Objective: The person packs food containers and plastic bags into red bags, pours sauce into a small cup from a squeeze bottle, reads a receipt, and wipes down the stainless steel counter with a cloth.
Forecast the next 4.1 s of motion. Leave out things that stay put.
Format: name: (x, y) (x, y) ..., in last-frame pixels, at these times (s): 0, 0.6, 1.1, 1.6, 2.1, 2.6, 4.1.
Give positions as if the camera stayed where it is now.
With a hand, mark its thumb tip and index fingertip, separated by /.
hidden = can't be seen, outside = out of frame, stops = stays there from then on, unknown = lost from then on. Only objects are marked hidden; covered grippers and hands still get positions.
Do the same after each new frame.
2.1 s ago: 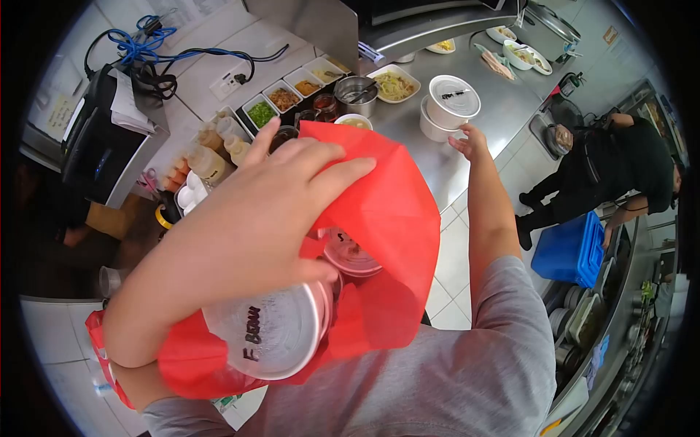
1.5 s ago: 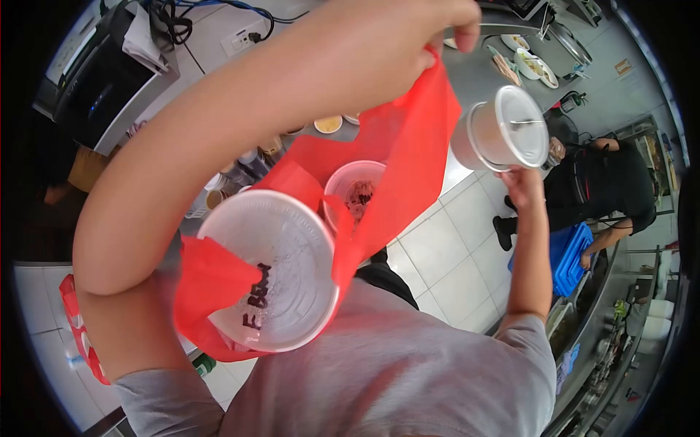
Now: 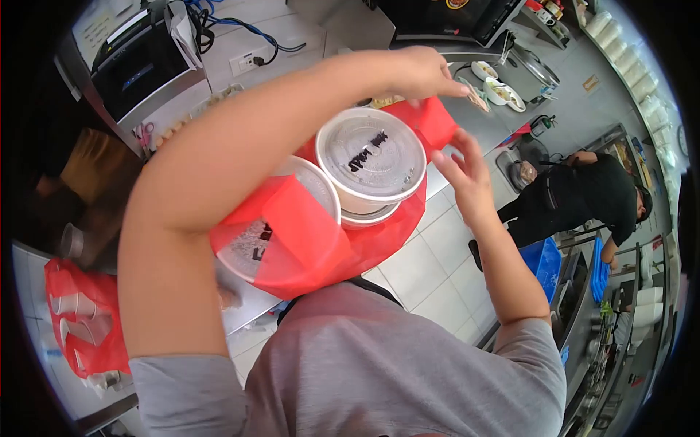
red carrier bag: (339, 235) (390, 203) (363, 220) (394, 206) (363, 202) (399, 204) (337, 210)
left hand: (467, 98)/(443, 89) (147, 156)/(148, 134) (182, 246)/(178, 173) (350, 153)/(323, 141) (252, 76)/(262, 76) (226, 259)/(230, 176) (294, 259)/(296, 256)
right hand: (443, 151)/(449, 132) (500, 49)/(475, 39) (493, 42)/(467, 31) (474, 50)/(450, 42) (500, 51)/(479, 33) (463, 190)/(451, 165) (325, 237)/(317, 227)

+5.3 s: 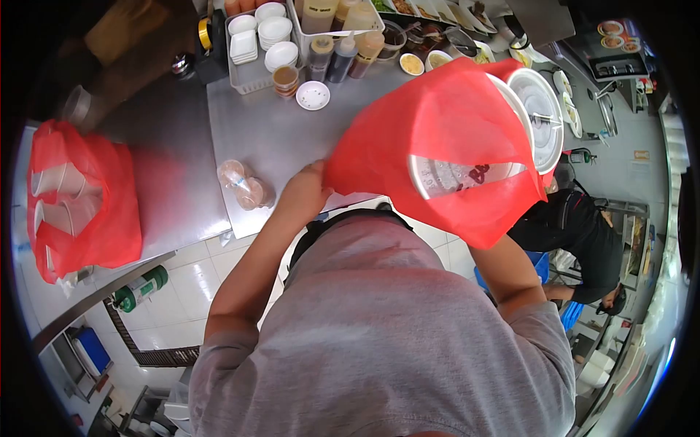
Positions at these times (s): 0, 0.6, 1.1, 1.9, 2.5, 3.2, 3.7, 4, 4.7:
red carrier bag: (437, 142) (473, 159) (473, 159) (440, 167) (480, 125) (520, 174) (424, 145) stops
small clear plastic bag of sauce cups: (243, 185) (260, 198) (275, 121) (456, 197) hidden hidden hidden hidden hidden
left hand: (329, 184)/(328, 165) (255, 198)/(257, 179) (408, 360)/(533, 336) (470, 269)/(471, 264) (529, 255)/(539, 235) (471, 39)/(536, 53) (343, 228)/(349, 225) (350, 264)/(357, 259) (330, 320)/(333, 314)
right hand: (434, 164)/(428, 151) (550, 231)/(547, 202) (572, 351)/(658, 293) (478, 214)/(486, 190) (566, 202)/(589, 185) (627, 166)/(630, 149) (432, 218)/(427, 217) (375, 183)/(379, 171) (362, 171)/(366, 167)

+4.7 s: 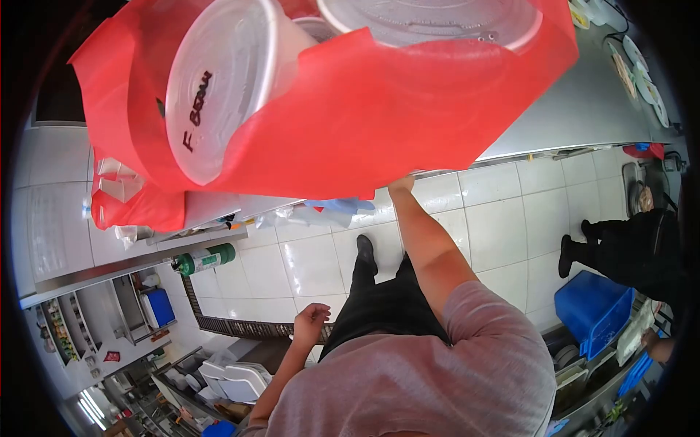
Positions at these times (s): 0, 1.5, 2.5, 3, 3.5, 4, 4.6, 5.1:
red carrier bag: hidden (509, 289) (452, 231) (452, 231) (452, 231) (457, 235) (521, 235) (513, 251)
left hand: (321, 314)/(327, 309) (480, 285)/(477, 284) (386, 267)/(387, 251) (491, 209)/(505, 194) (489, 141)/(507, 115) (452, 109)/(460, 72) (545, 230)/(559, 208) (465, 239)/(455, 212)
right hand: (388, 159)/(395, 154) (559, 277)/(551, 266) (443, 299)/(445, 292) (463, 276)/(467, 277) (455, 228)/(454, 226) (438, 227)/(437, 226) (519, 268)/(525, 264) (575, 286)/(574, 284)

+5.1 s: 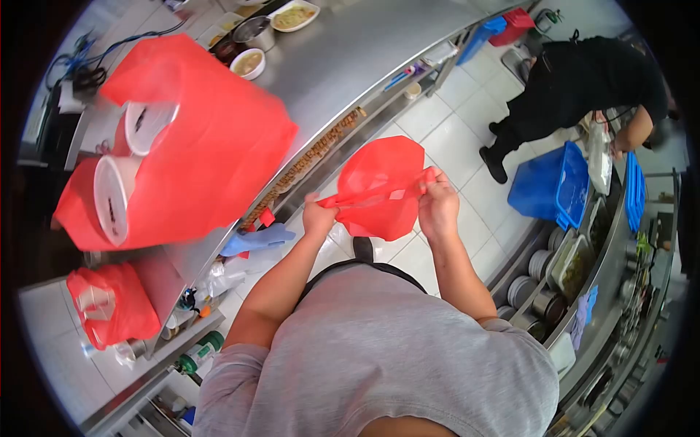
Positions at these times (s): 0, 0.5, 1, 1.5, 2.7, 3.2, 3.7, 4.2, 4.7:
red carrier bag: (191, 147) (191, 147) (191, 147) (191, 147) (191, 147) (167, 186) (151, 171) (151, 171) (134, 182)
stack of two white lidded tubs marked F. Bean: (115, 197) (115, 197) (115, 197) (115, 197) (115, 197) (115, 197) (133, 175) (106, 160) (120, 173)
red carrier bag: (381, 189) (352, 201) (367, 211) (350, 222) (315, 247) (178, 294) (157, 265) (167, 258) (100, 278)
left hand: (336, 207)/(318, 193) (291, 217)/(288, 216) (340, 207)/(344, 202) (314, 237)/(314, 220) (251, 310)/(239, 275) (145, 286)/(148, 290) (141, 265)/(143, 256) (147, 261)/(145, 242) (77, 242)/(75, 219)
right hand: (427, 173)/(425, 172) (582, 160)/(571, 169) (382, 188)/(367, 170) (381, 220)/(376, 214) (388, 190)/(385, 185) (121, 194)/(128, 184) (148, 178)/(155, 180) (135, 164)/(133, 164) (131, 184)/(145, 169)

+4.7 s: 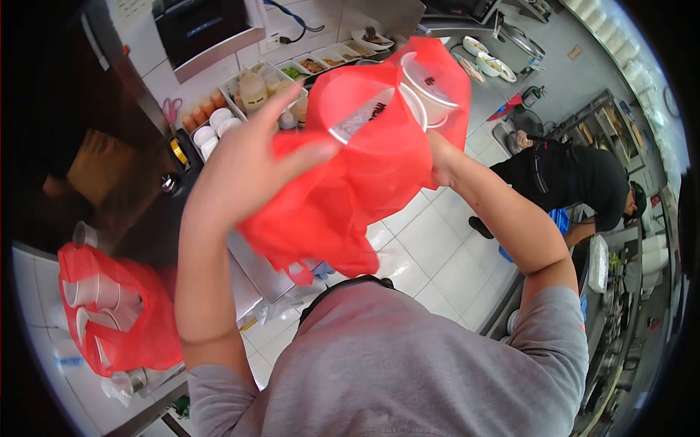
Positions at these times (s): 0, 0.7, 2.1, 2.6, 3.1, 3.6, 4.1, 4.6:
red carrier bag: (383, 137) (365, 151) stops
stack of two white lidded tubs marked F. Bean: (377, 118) (404, 84) (299, 232) (318, 241) (291, 213) (278, 211) (277, 198) (265, 205)
red carrier bag: (306, 224) (301, 221) (265, 256) (266, 247) (275, 255) (282, 258) (279, 264) (257, 244)
left hand: (315, 141)/(297, 114) (250, 159)/(249, 142) (256, 264)/(258, 261) (260, 250)/(264, 236) (277, 270)/(257, 233) (281, 249)/(247, 231) (276, 292)/(271, 262) (257, 246)/(242, 229)
right hand: (390, 135)/(379, 134) (434, 116)/(411, 109) (317, 227)/(313, 231) (333, 232)/(331, 232) (309, 217)/(304, 222) (307, 224)/(298, 230) (302, 211)/(297, 211) (290, 216)/(283, 219)

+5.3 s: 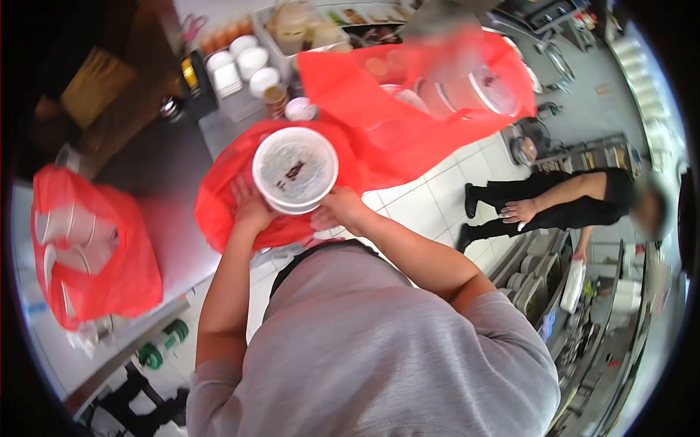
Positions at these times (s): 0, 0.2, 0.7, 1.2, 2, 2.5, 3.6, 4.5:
stack of two white lidded tubs marked Spicy: (476, 92) (476, 92) (478, 82) (485, 61) (218, 220) (230, 228) hidden hidden
red carrier bag: (268, 191) (268, 187) (268, 191) (270, 190) (338, 181) (246, 208) (155, 272) (98, 342)
left hand: (282, 213)/(263, 174) (276, 216)/(264, 180) (274, 213)/(261, 176) (240, 220)/(210, 188) (180, 237)/(184, 221) (163, 252)/(168, 234) unknown
right hand: (317, 198)/(315, 200) (408, 185)/(400, 175) (472, 117)/(460, 118) (490, 96)/(476, 87) (250, 231)/(238, 225) (258, 234)/(253, 235) outside unknown

